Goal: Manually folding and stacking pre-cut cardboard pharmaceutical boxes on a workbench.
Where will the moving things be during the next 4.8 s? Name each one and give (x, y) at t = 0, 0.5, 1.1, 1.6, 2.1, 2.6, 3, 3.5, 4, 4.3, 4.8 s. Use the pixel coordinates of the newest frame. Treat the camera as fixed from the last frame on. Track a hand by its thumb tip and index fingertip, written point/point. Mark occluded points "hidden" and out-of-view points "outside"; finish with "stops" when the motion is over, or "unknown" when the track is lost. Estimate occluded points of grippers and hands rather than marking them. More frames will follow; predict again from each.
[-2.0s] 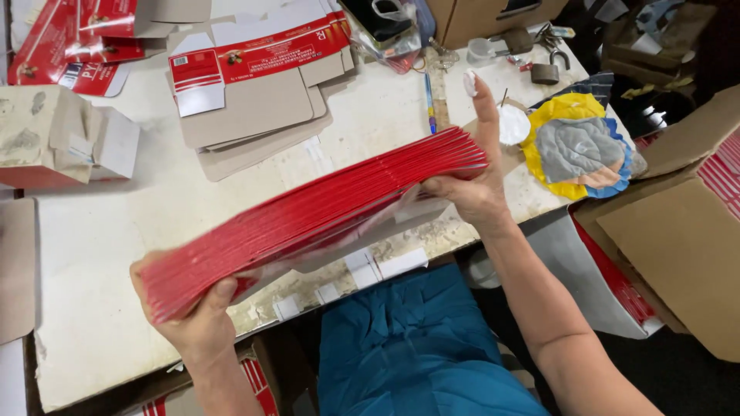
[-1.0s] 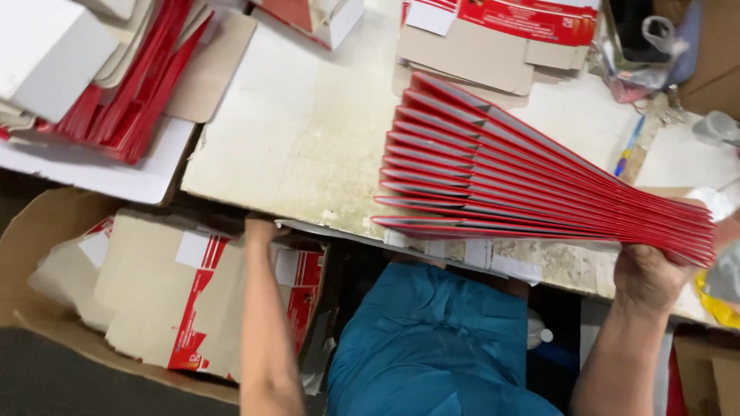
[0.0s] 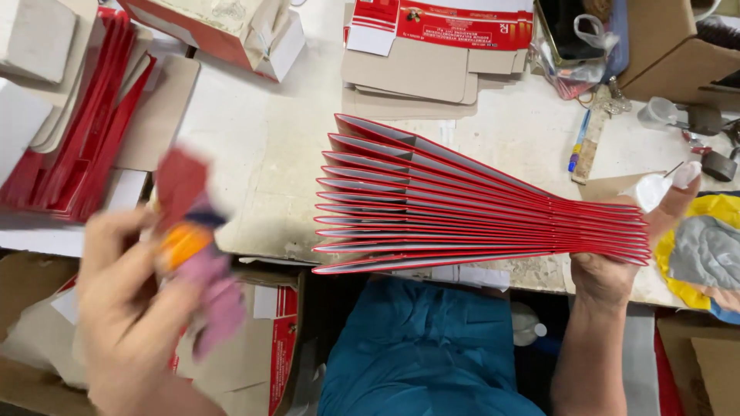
stack of flat red cartons: (476, 214) (471, 227) (471, 230) (477, 231) (473, 229) (473, 229) (470, 233) (470, 222) (471, 231) (471, 234) (468, 241)
maroon and pink patchwork rag: (194, 248) (366, 147) (294, 199) (365, 160) (350, 168) (371, 162) (373, 161) (294, 110) (382, 156) (379, 158) (350, 171)
left hand: (200, 268)/(200, 247) (366, 189)/(369, 167) (287, 196)/(290, 180) (363, 180)/(355, 163) (340, 169)/(335, 159) (362, 152)/(351, 135) (362, 154)/(352, 141) (299, 97)/(274, 79) (387, 150)/(374, 140) (396, 155)/(380, 136) (378, 164)/(369, 146)
right hand: (579, 250)/(678, 196) (567, 253)/(665, 194) (574, 255)/(676, 183) (581, 252)/(679, 177) (577, 248)/(677, 172) (574, 251)/(666, 177) (574, 259)/(670, 183) (576, 254)/(677, 188) (572, 252)/(669, 179) stops

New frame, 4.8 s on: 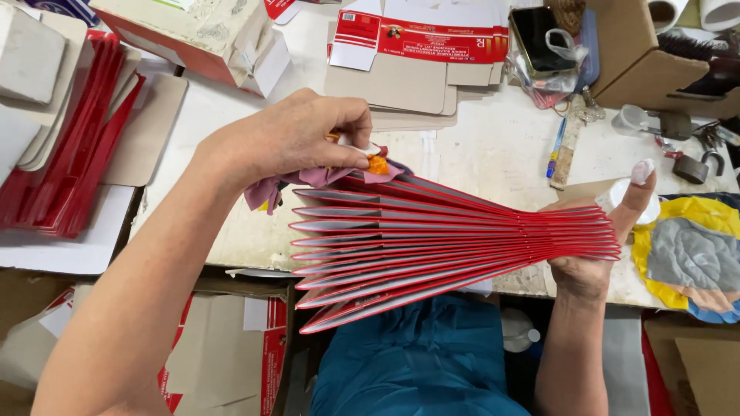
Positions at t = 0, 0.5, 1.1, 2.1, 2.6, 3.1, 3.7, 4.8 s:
stack of flat red cartons: (456, 240) (455, 240) (459, 225) (466, 196) (468, 195) (467, 198) (465, 196) (508, 180)
maroon and pink patchwork rag: (335, 171) (338, 169) (258, 156) (338, 163) (330, 168) (280, 201) (352, 153) (287, 169)
left hand: (363, 164)/(353, 147) (366, 173)/(358, 149) (268, 150)/(286, 135) (342, 211)/(360, 180) (335, 201)/(354, 178) (266, 194)/(297, 154) (366, 180)/(362, 158) (293, 132)/(293, 124)
right hand: (553, 256)/(646, 179) (553, 254)/(643, 178) (560, 251)/(659, 178) (555, 235)/(655, 177) (556, 236)/(654, 181) (558, 238)/(658, 178) (554, 242)/(656, 175) (612, 242)/(726, 212)

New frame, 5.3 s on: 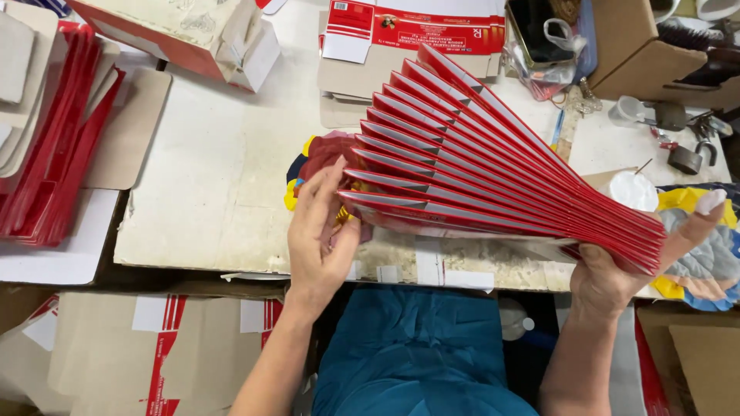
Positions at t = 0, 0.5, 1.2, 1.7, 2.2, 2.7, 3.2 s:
stack of flat red cartons: (499, 179) (498, 180) (492, 190) (494, 193) (451, 176) (454, 216) (430, 216)
single red printed carton: hidden hidden hidden (472, 134) (429, 119) (437, 112) (437, 112)
left hand: (349, 225)/(340, 164) (348, 220)/(329, 178) (355, 213)/(345, 158) (362, 196)/(364, 109) (369, 228)/(330, 167) (377, 260)/(333, 174) (337, 246)/(296, 206)
right hand: (587, 241)/(712, 206) (589, 243)/(673, 207) (584, 254)/(659, 211) (585, 242)/(709, 212) (547, 224)/(642, 129) (553, 245)/(660, 157) (534, 240)/(633, 152)

